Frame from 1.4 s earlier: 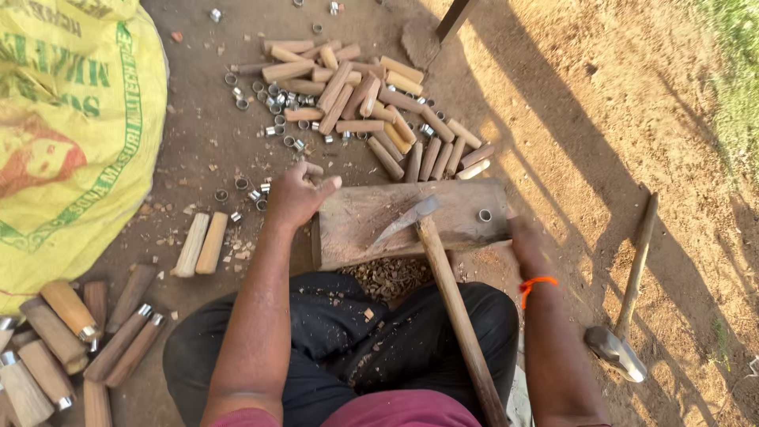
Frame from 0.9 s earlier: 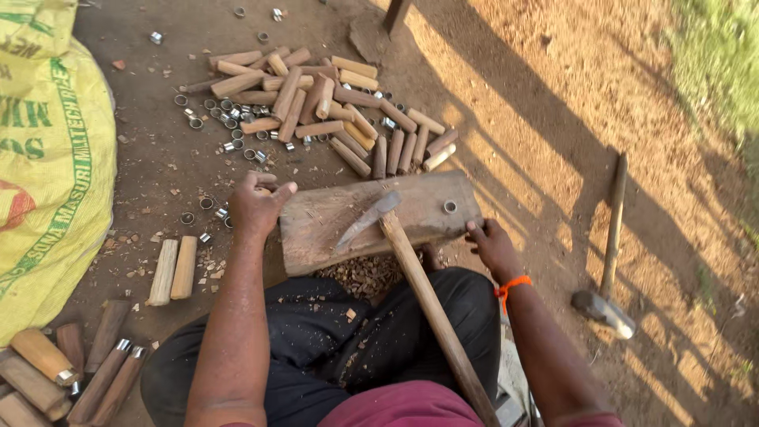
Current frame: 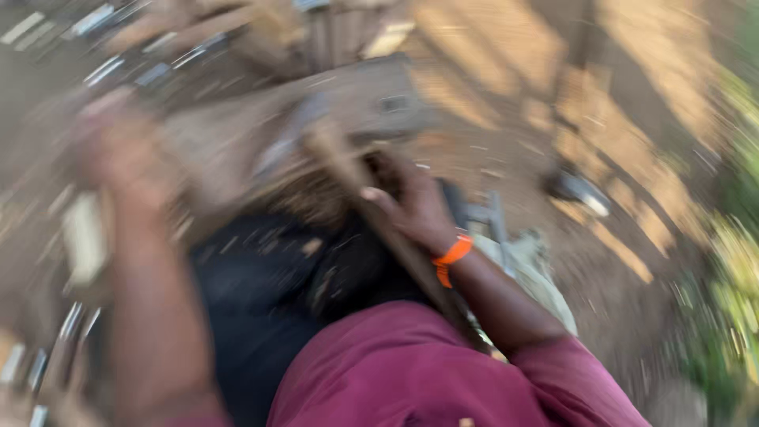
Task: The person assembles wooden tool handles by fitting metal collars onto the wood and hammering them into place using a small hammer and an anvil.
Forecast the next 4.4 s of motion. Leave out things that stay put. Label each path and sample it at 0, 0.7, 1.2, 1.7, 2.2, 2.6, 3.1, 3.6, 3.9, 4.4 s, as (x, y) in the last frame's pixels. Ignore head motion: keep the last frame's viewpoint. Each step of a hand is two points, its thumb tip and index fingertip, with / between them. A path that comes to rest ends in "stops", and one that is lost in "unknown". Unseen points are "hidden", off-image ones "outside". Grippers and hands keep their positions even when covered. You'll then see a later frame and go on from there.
adze-like hammer with wooden shaft: (362, 190) (342, 172) (339, 174) (331, 173) (329, 168) (272, 197) (291, 189) (332, 177) (288, 189) (307, 180)
short brown wooden handle piece: hidden (227, 131) (227, 129) (218, 135) (209, 142) (210, 142) stops
left hand: (167, 86)/(154, 73) (209, 84)/(219, 88) (223, 92)/(222, 93) (215, 99)/(213, 98) (199, 99)/(203, 102) (211, 101)/(213, 105) (198, 101)/(204, 98) (212, 102)/(221, 101) (213, 98)/(218, 100) (191, 102)/(203, 97)
right hand: (369, 197)/(382, 149) (349, 213)/(335, 143) (342, 223)/(327, 157) (336, 220)/(333, 142) (347, 212)/(335, 145) (308, 227)/(251, 184) (314, 222)/(277, 161) (337, 220)/(328, 147) (311, 225)/(281, 159) (328, 215)/(299, 150)

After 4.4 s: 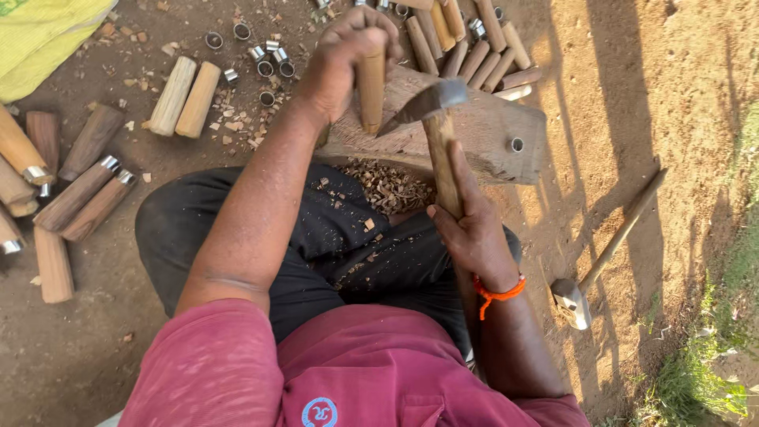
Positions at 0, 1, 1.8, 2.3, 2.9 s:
adze-like hammer with wooden shaft: (446, 172) (448, 179) (455, 187) (512, 196) (447, 181)
short brown wooden handle piece: (371, 85) (359, 86) (361, 84) (358, 99) (373, 88)
left hand: (380, 39)/(385, 40) (359, 33)/(367, 46) (355, 31)/(377, 33) (369, 55)/(368, 65) (410, 50)/(389, 51)
right hand: (431, 210)/(456, 142) (433, 212)/(457, 140) (439, 212)/(464, 145) (472, 231)/(517, 166) (430, 222)/(442, 162)

